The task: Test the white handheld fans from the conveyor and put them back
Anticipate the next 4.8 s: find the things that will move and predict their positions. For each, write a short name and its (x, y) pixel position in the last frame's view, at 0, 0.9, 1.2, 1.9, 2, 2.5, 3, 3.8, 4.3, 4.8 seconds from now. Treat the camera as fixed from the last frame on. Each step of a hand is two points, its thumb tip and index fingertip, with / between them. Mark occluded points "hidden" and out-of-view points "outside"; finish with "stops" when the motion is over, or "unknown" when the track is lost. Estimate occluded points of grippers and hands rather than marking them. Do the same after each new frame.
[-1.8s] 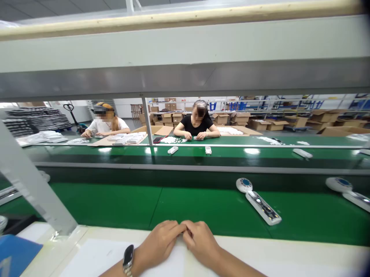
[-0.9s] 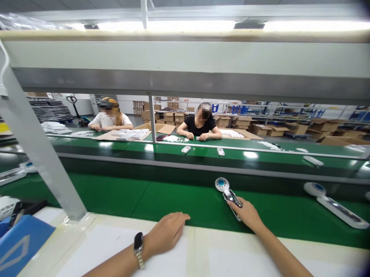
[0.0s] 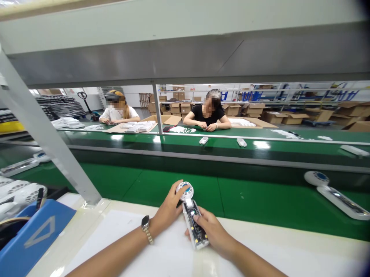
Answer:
white handheld fan: (193, 215) (193, 216) (193, 216) (194, 216) (194, 216) (200, 201) (145, 179) stops
white handheld fan: (335, 196) (335, 196) (335, 196) (335, 196) (335, 196) (335, 196) (255, 185) (203, 210) (200, 223) (199, 223)
right hand: (193, 213)/(189, 211) (193, 214)/(188, 208) (192, 219)/(188, 211) (192, 219)/(189, 211) (192, 219)/(189, 211) (199, 203)/(197, 193) (246, 183)/(242, 178) (203, 224)/(201, 209) (200, 221)/(194, 219) (201, 222)/(195, 217)

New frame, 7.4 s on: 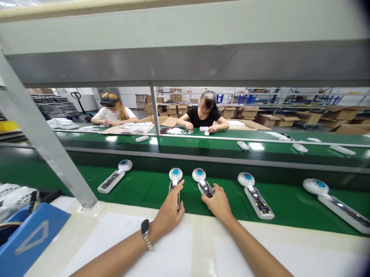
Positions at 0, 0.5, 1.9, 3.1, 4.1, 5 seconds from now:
white handheld fan: (204, 185) (191, 199) (192, 219) (193, 221) (205, 182) (175, 185)
white handheld fan: (255, 195) (255, 195) (255, 195) (255, 195) (166, 185) (186, 210)
white handheld fan: (336, 205) (336, 205) (336, 205) (336, 205) (336, 205) (214, 210)
left hand: (182, 203)/(184, 184) (177, 198)/(180, 181) (180, 203)/(188, 190) (181, 202)/(189, 189) (167, 183)/(161, 182) (186, 207)/(186, 198)
right hand: (206, 194)/(210, 188) (194, 215)/(192, 198) (191, 223)/(185, 214) (192, 231)/(185, 214) (204, 187)/(201, 181) (212, 205)/(209, 197)

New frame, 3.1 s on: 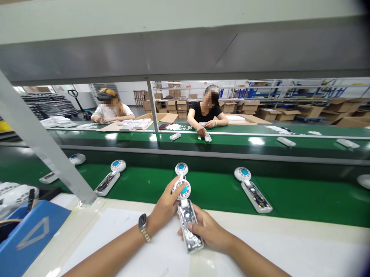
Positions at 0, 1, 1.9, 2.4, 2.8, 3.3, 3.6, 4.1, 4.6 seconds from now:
white handheld fan: (187, 215) (200, 177) (170, 180) stops
white handheld fan: (182, 173) (161, 181) (181, 201) (183, 203) (184, 204) stops
white handheld fan: (253, 189) (253, 189) (213, 205) (209, 206) stops
left hand: (179, 197)/(187, 184) (165, 179)/(159, 178) (184, 202)/(184, 193) (188, 207)/(185, 194) (189, 207)/(186, 195) (190, 207)/(186, 195) (189, 208)/(186, 194) (190, 212)/(186, 194) (189, 212)/(186, 194)
right hand: (189, 225)/(183, 208) (203, 181)/(199, 176) (210, 199)/(207, 192) (206, 205)/(205, 191) (206, 204)/(205, 191) (206, 205)/(207, 190) (205, 206)/(206, 190) (205, 210)/(207, 190) (206, 210)/(207, 190)

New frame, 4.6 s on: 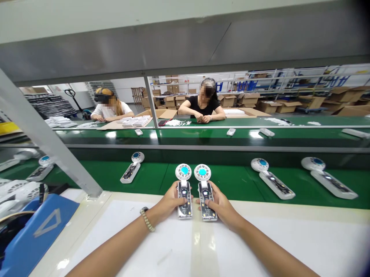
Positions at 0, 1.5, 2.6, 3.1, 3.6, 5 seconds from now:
white handheld fan: (184, 192) (158, 174) (126, 172) stops
white handheld fan: (205, 192) (59, 162) stops
white handheld fan: (272, 178) (272, 178) (190, 208) stops
left hand: (189, 201)/(186, 185) (170, 180)/(163, 169) (185, 194)/(191, 181) stops
right hand: (204, 198)/(206, 180) (214, 177)/(217, 164) (191, 205)/(192, 193) (191, 210)/(190, 196) (192, 210)/(191, 194) (191, 218)/(189, 197)

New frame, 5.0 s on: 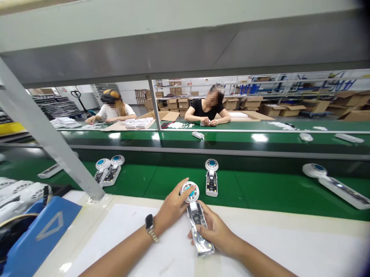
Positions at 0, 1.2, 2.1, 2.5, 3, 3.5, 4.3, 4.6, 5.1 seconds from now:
white handheld fan: (196, 218) (222, 180) (89, 175) stops
white handheld fan: (212, 177) (186, 176) (208, 195) (199, 208) (198, 211) (198, 210) (200, 210) stops
left hand: (187, 200)/(195, 187) (186, 196)/(185, 184) (201, 229)/(205, 207) (189, 194)/(187, 177) (188, 196)/(193, 184) stops
right hand: (196, 226)/(193, 203) (223, 187)/(224, 176) (208, 197)/(204, 187) (200, 209)/(196, 199) (199, 211)/(194, 200) (198, 210)/(194, 199) (200, 216)/(194, 201) stops

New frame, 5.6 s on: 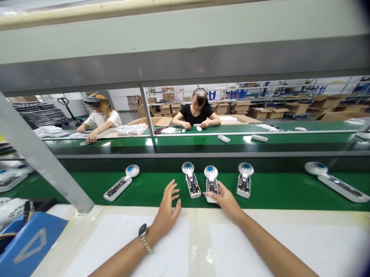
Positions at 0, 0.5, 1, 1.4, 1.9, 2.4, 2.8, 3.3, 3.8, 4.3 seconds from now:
white handheld fan: (212, 183) (203, 181) stops
white handheld fan: (191, 180) (191, 180) (187, 191) (183, 201) (176, 205) (181, 203) (182, 203) stops
white handheld fan: (245, 180) (238, 181) (221, 178) (221, 202) (193, 206) (197, 205) (198, 205) stops
left hand: (179, 199)/(176, 182) (176, 191)/(167, 181) unknown
right hand: (209, 192)/(210, 179) (232, 179)/(241, 175) (213, 185)/(216, 181) (207, 195)/(206, 189) (202, 203)/(203, 193) (201, 203)/(202, 192) (201, 204)/(202, 191) (202, 204)/(202, 192) (201, 208)/(201, 192) (201, 209)/(202, 192)

